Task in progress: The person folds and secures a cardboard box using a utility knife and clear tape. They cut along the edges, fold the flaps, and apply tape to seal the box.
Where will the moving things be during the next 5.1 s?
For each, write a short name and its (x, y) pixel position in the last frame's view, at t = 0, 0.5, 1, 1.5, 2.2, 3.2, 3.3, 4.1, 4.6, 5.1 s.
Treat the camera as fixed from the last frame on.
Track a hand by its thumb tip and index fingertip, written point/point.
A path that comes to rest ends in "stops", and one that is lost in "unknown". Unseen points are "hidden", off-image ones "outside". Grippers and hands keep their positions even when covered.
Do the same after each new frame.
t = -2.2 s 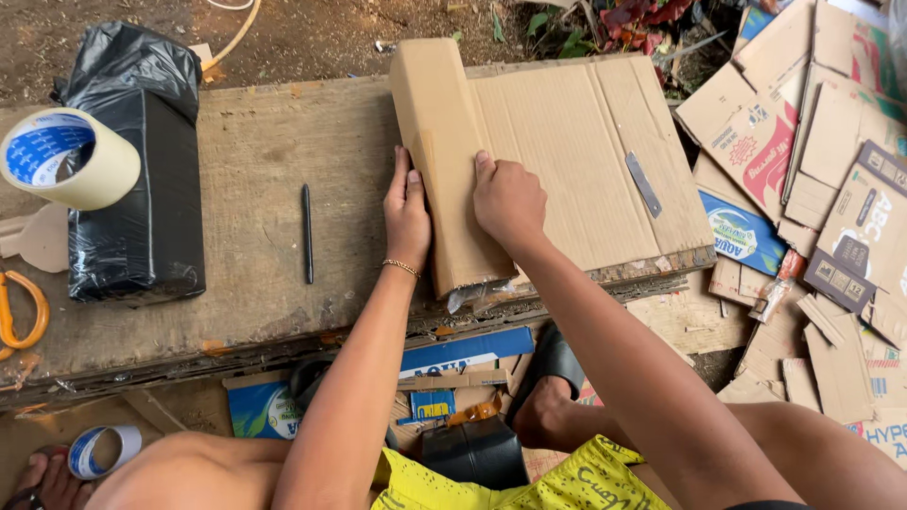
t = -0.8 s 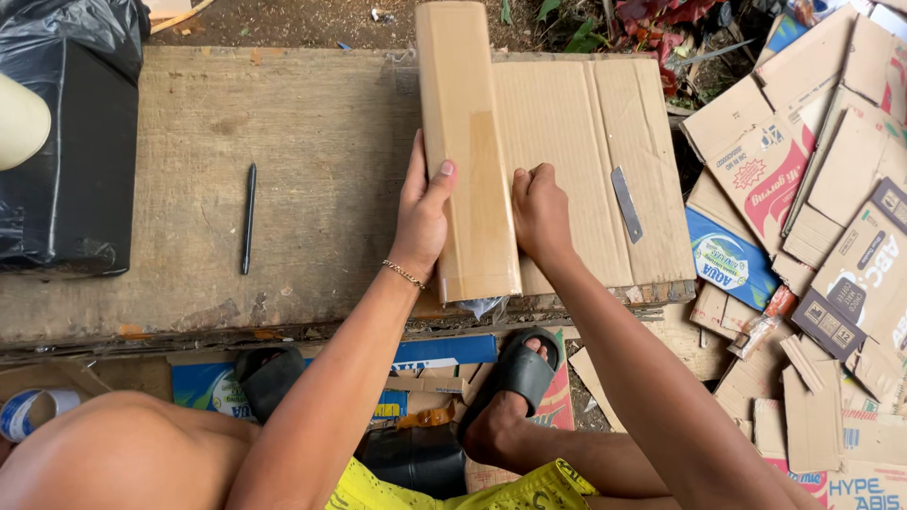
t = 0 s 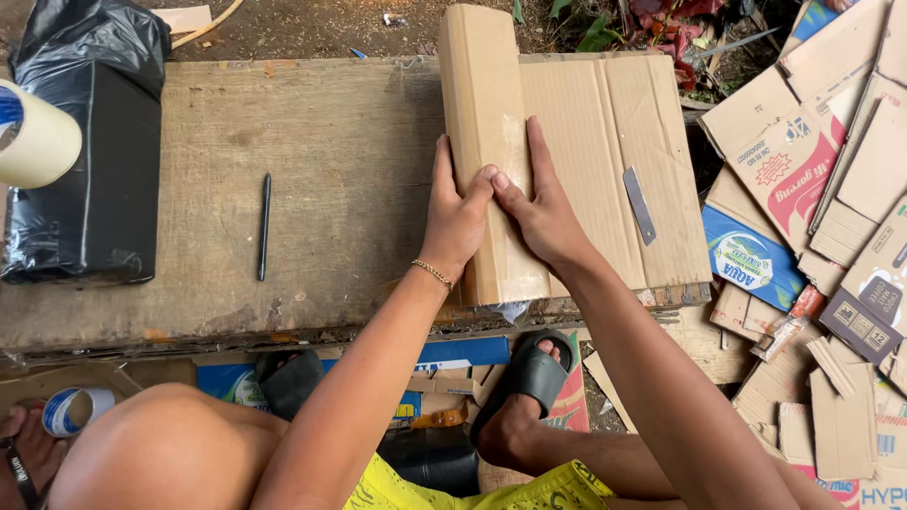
long box wrapped in a brown cardboard sheet: (492, 153) (497, 153) (484, 172) (436, 187) (419, 195) (419, 204) (420, 202) (412, 202) (415, 215) (416, 187)
left hand: (489, 170)/(453, 133) (506, 163)/(456, 149) (482, 179)/(469, 167) (442, 194)/(432, 180) (370, 181)/(368, 155) (409, 192)/(375, 154) (414, 184)/(378, 148) (421, 71)/(408, 98) (425, 107)/(344, 106) (418, 155)/(402, 185)
right hand: (494, 178)/(533, 123) (522, 188)/(534, 124) (504, 205)/(518, 149) (456, 217)/(474, 166) (440, 224)/(452, 168) (372, 171)/(439, 182) (372, 166)/(437, 178) (383, 159)/(448, 119) (366, 211)/(429, 131) (376, 201)/(455, 123)

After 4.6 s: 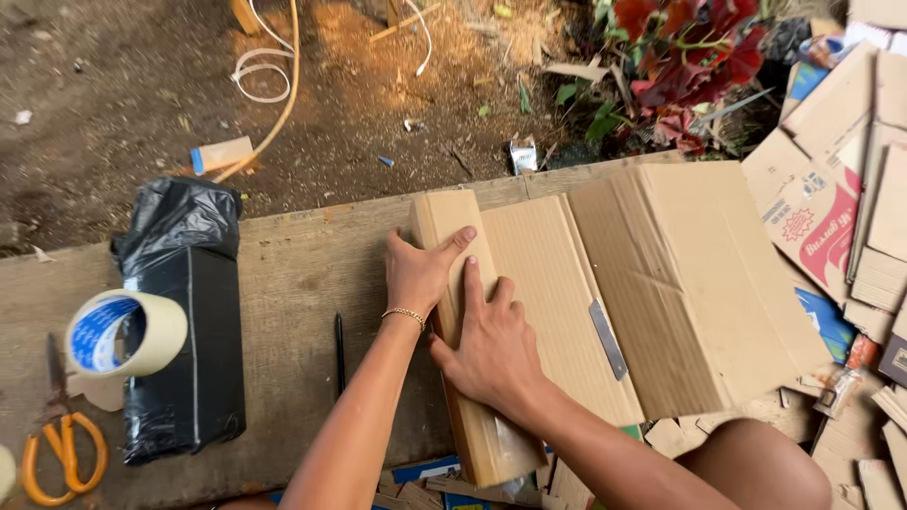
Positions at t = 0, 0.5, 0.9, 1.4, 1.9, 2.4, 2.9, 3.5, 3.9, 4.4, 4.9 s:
long box wrapped in a brown cardboard sheet: (473, 333) (467, 301) (467, 306) (467, 320) (463, 309) (456, 309) (456, 320) (448, 312) (454, 319) (454, 316) (466, 313)
gray utility knife blade: (608, 339) (608, 339) (608, 339) (608, 339) (608, 339) (608, 339) (608, 339) (600, 329) (576, 324) (530, 332) (563, 302)
left hand: (470, 231)/(390, 230) (468, 275)/(449, 292) (459, 309)/(433, 280) (478, 361)/(432, 308) (467, 336)/(433, 293) (466, 257)/(451, 251) (457, 243)/(440, 245) (462, 244)/(401, 222) (454, 234)/(446, 230) (457, 239)/(447, 242) (527, 299)/(454, 236)
right hand: (433, 343)/(481, 259) (435, 324)/(499, 241) (460, 353)/(499, 272) (476, 356)/(501, 287) (472, 341)/(495, 277) (465, 341)/(488, 278) (469, 350)/(493, 289) (595, 354)/(612, 337) (593, 350)/(594, 343) (539, 343)/(528, 332) (572, 317)/(569, 307)

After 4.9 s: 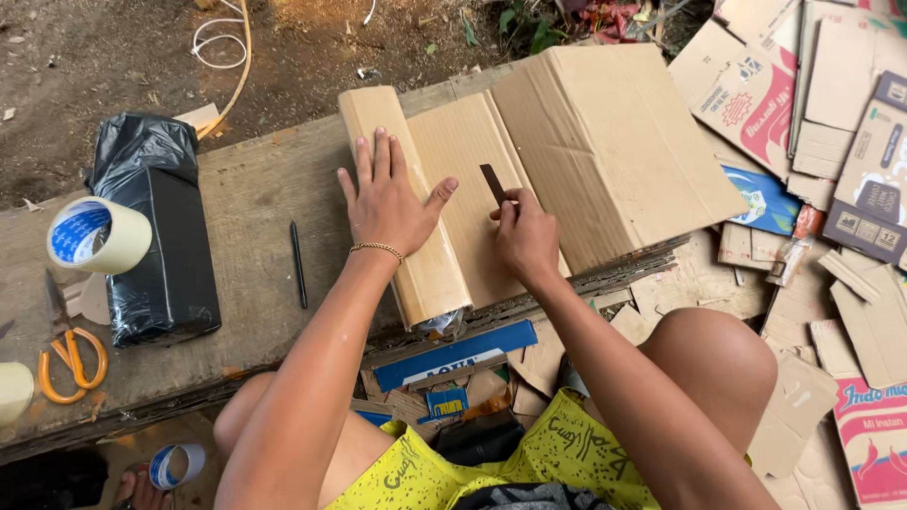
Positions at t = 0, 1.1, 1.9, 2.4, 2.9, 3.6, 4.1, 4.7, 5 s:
long box wrapped in a brown cardboard sheet: (405, 205) (411, 208) (393, 217) (390, 218) (397, 219) (398, 212) (400, 204) (393, 207) (393, 216)
gray utility knife blade: (495, 187) (486, 203) (460, 211) (436, 159) (408, 134) (421, 169) (474, 306) (484, 224) (426, 144)
left hand: (456, 182)/(386, 137) (417, 180)/(336, 154) (405, 184)/(384, 180) (404, 184)/(377, 181) (411, 184)/(371, 178) (414, 182)/(361, 181) (413, 180)/(363, 176) (407, 182)/(374, 180) (401, 183)/(375, 182)
right hand: (507, 203)/(507, 198) (490, 221)/(483, 225) (463, 233)/(461, 233) (436, 179)/(439, 162) (412, 147)/(405, 130) (429, 178)/(422, 174) (491, 339)/(476, 308) (499, 250)/(493, 228) (435, 156)/(430, 138)

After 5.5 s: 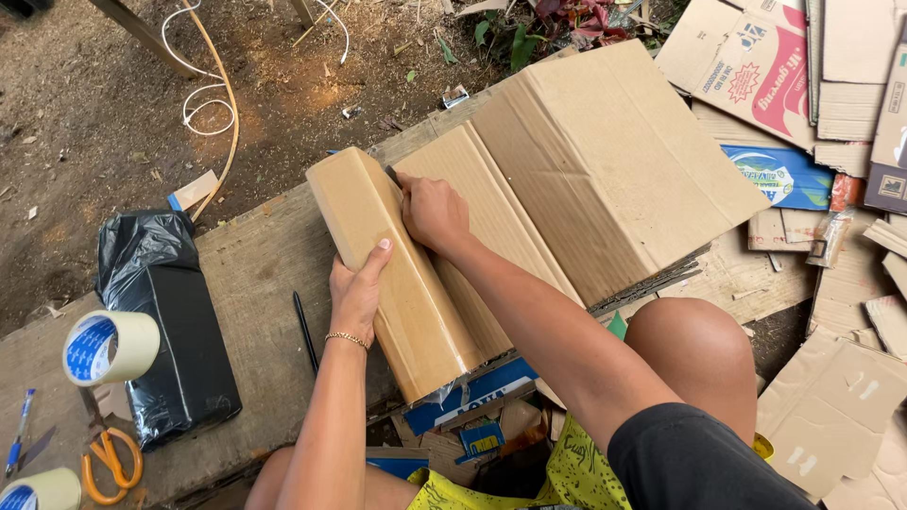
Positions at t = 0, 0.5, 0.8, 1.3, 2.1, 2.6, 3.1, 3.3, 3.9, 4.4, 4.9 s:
long box wrapped in a brown cardboard sheet: (393, 273) (391, 270) (395, 265) (395, 262) (391, 254) (390, 255) (383, 264) (392, 266) (398, 271) (401, 267) (402, 265)
gray utility knife blade: (395, 178) (385, 176) (400, 181) (414, 208) (453, 288) (483, 346) (479, 285) (442, 230) (401, 176) (396, 175) (414, 201)
right hand: (409, 194)/(398, 175) (400, 185)/(403, 187) (418, 198)/(412, 193) (430, 219)/(422, 214) (472, 316)/(453, 289) (513, 393)/(495, 350) (491, 312)/(487, 288) (453, 244)/(453, 235) (416, 195)/(407, 170) (416, 187)/(401, 180) (432, 211)/(417, 198)

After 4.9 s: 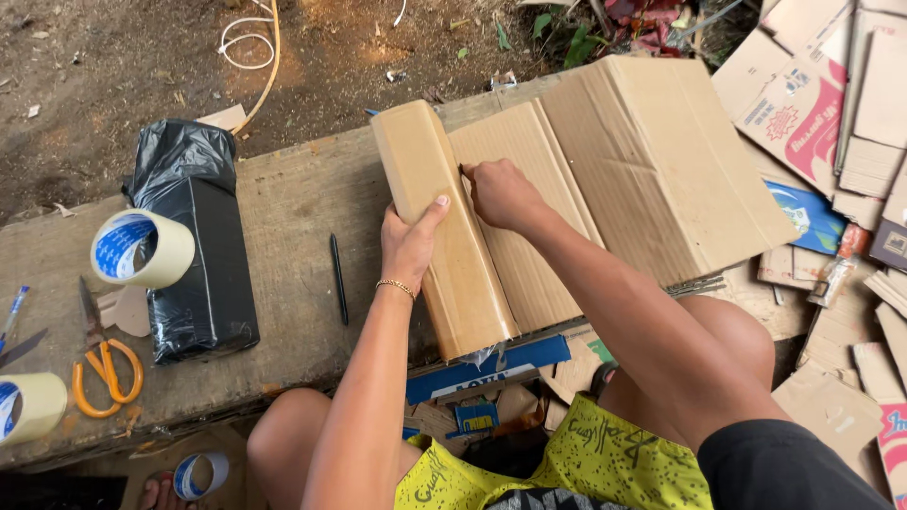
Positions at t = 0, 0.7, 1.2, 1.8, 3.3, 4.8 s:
long box wrapped in a brown cardboard sheet: (444, 229) (439, 222) (433, 220) (434, 217) (431, 214) (438, 240)
gray utility knife blade: (462, 170) (480, 223) (492, 257) (511, 307) (515, 318) (450, 142)
left hand: (444, 196)/(422, 193) (442, 194)/(420, 192) (439, 193)/(417, 190) (435, 191)/(418, 185) (433, 191)/(418, 184) (429, 208)/(416, 203)
right hand: (479, 183)/(464, 168) (494, 247)/(483, 223) (506, 285)/(494, 261) (530, 347)/(515, 304) (541, 366)/(523, 309) (462, 154)/(454, 137)

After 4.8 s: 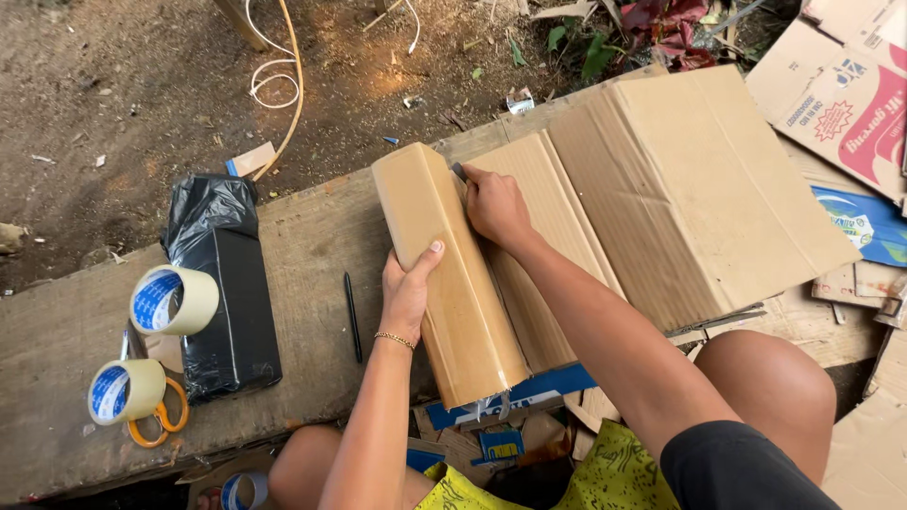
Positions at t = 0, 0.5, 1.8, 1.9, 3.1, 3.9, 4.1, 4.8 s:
long box wrapped in a brown cardboard sheet: (449, 273) (451, 271) (445, 249) (445, 249) (436, 255) (446, 268) stops
gray utility knife blade: (461, 171) (459, 169) (511, 303) (517, 318) (588, 247) (477, 199) (468, 175) (460, 172)
left hand: (437, 244)/(427, 236) (445, 242)/(428, 232) (444, 224)/(428, 217) (444, 220)/(429, 215) (431, 229)/(425, 220) (436, 240)/(422, 230) stops
right hand: (473, 183)/(465, 166) (477, 188)/(461, 173) (525, 332)/(516, 317) (531, 347)/(520, 325) (601, 276)/(595, 244) (492, 217)/(483, 193) (474, 191)/(466, 168) (471, 186)/(460, 174)

